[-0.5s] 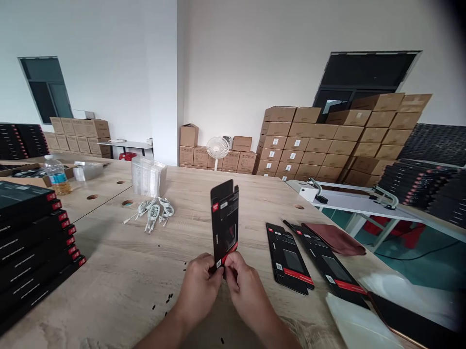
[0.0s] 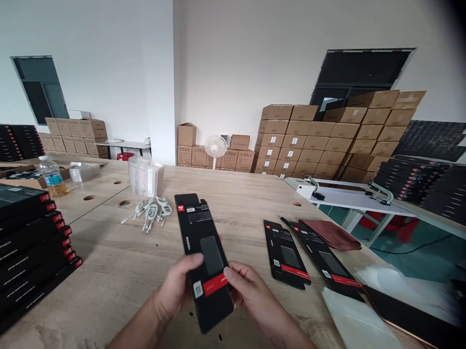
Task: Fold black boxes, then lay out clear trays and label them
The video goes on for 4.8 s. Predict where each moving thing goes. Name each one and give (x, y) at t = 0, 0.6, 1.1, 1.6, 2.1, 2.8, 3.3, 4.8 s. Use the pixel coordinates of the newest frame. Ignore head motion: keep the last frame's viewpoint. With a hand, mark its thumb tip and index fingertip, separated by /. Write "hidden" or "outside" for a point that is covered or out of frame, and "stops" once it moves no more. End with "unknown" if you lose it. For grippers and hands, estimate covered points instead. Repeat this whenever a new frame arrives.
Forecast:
black box with red stripe: (204, 260) (211, 301) (235, 297) (213, 296) (214, 305) (223, 316) (222, 319) outside
left hand: (206, 254)/(220, 245) (216, 269)/(231, 282) (232, 280)/(237, 297) (210, 251)/(211, 251) (214, 255)/(215, 256) (227, 277)/(230, 278) (226, 278)/(228, 266) outside
right hand: (225, 268)/(218, 282) (255, 246)/(246, 242) (241, 257)/(235, 257) (222, 274)/(214, 265) (227, 268)/(221, 264) (240, 256)/(237, 271) (232, 267)/(235, 276) unknown

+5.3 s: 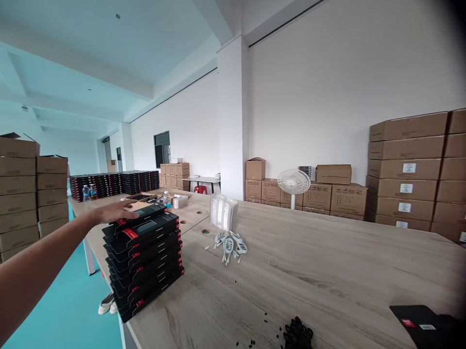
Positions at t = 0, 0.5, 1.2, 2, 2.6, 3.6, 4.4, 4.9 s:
black box with red stripe: (135, 217) (174, 213) (174, 213) (174, 213) (174, 213) hidden hidden hidden
black box with red stripe: (431, 333) (372, 303) (286, 269) (296, 274) (357, 321) (296, 344) outside outside
left hand: (141, 212)/(139, 199) (286, 305)/(289, 305) (295, 313)/(298, 316) (292, 314)/(299, 322) (318, 348)/outside (292, 310)/(324, 335) outside (299, 309)/(307, 322)

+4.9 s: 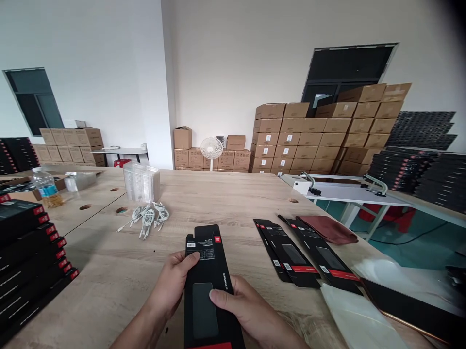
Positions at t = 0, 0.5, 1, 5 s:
black box with red stripe: (208, 293) (212, 298) (213, 308) outside
black box with red stripe: (291, 253) (291, 253) (291, 253) (205, 223)
left hand: (203, 248)/(209, 254) (206, 254)/(203, 239) (216, 264)/(222, 264) (199, 256)/(202, 252)
right hand: (211, 288)/(204, 283) (224, 272)/(224, 242) (233, 253)/(230, 250) (226, 263)/(222, 266)

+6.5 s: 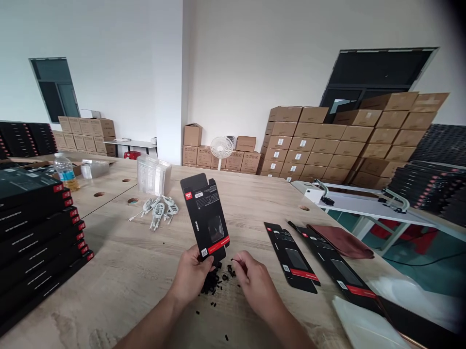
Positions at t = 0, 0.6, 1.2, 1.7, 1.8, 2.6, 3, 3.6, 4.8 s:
black box with red stripe: (206, 218) (228, 226) (208, 281) (214, 299) (216, 298) (232, 298) (240, 296) (215, 286) (231, 304)
left hand: (218, 254)/(220, 250) (224, 266)/(233, 267) (206, 246)/(227, 253) (220, 266)/(238, 288) (216, 261)/(243, 295) (215, 262)/(261, 313) (227, 271)/(249, 298) (212, 249)/(214, 256) (231, 280)/(234, 281)
right hand: (235, 261)/(234, 269) (230, 264)/(224, 264) (223, 277)/(233, 294) (257, 255)/(251, 253) (253, 268)/(243, 268) (247, 254)/(230, 267) (246, 257)/(238, 259) (226, 273)/(223, 254) (243, 260)/(242, 273)

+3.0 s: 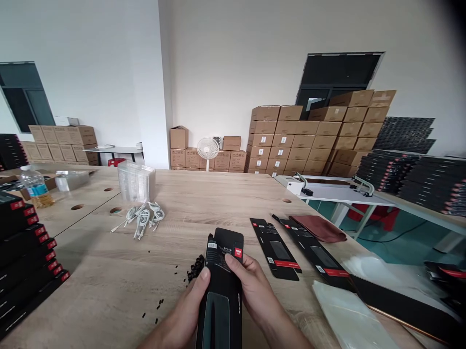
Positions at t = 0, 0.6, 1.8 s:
black box with red stripe: (221, 294) (197, 288) (213, 303)
left hand: (208, 271)/(232, 295) (194, 251)/(198, 257) (212, 279)/(217, 279)
right hand: (227, 254)/(220, 257) (207, 273)/(207, 254) (225, 257)/(225, 270)

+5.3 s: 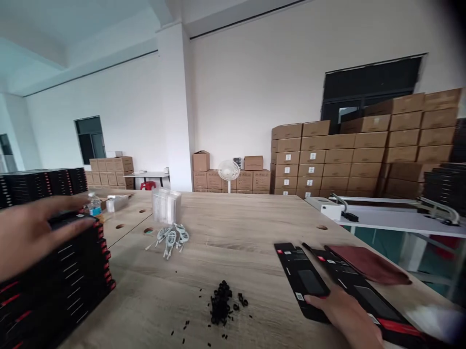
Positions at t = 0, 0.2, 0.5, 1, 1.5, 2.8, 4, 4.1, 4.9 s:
black box with red stripe: hidden (286, 268) (235, 262) (218, 249) (216, 246) (233, 271) (250, 322) (251, 318) (228, 322)

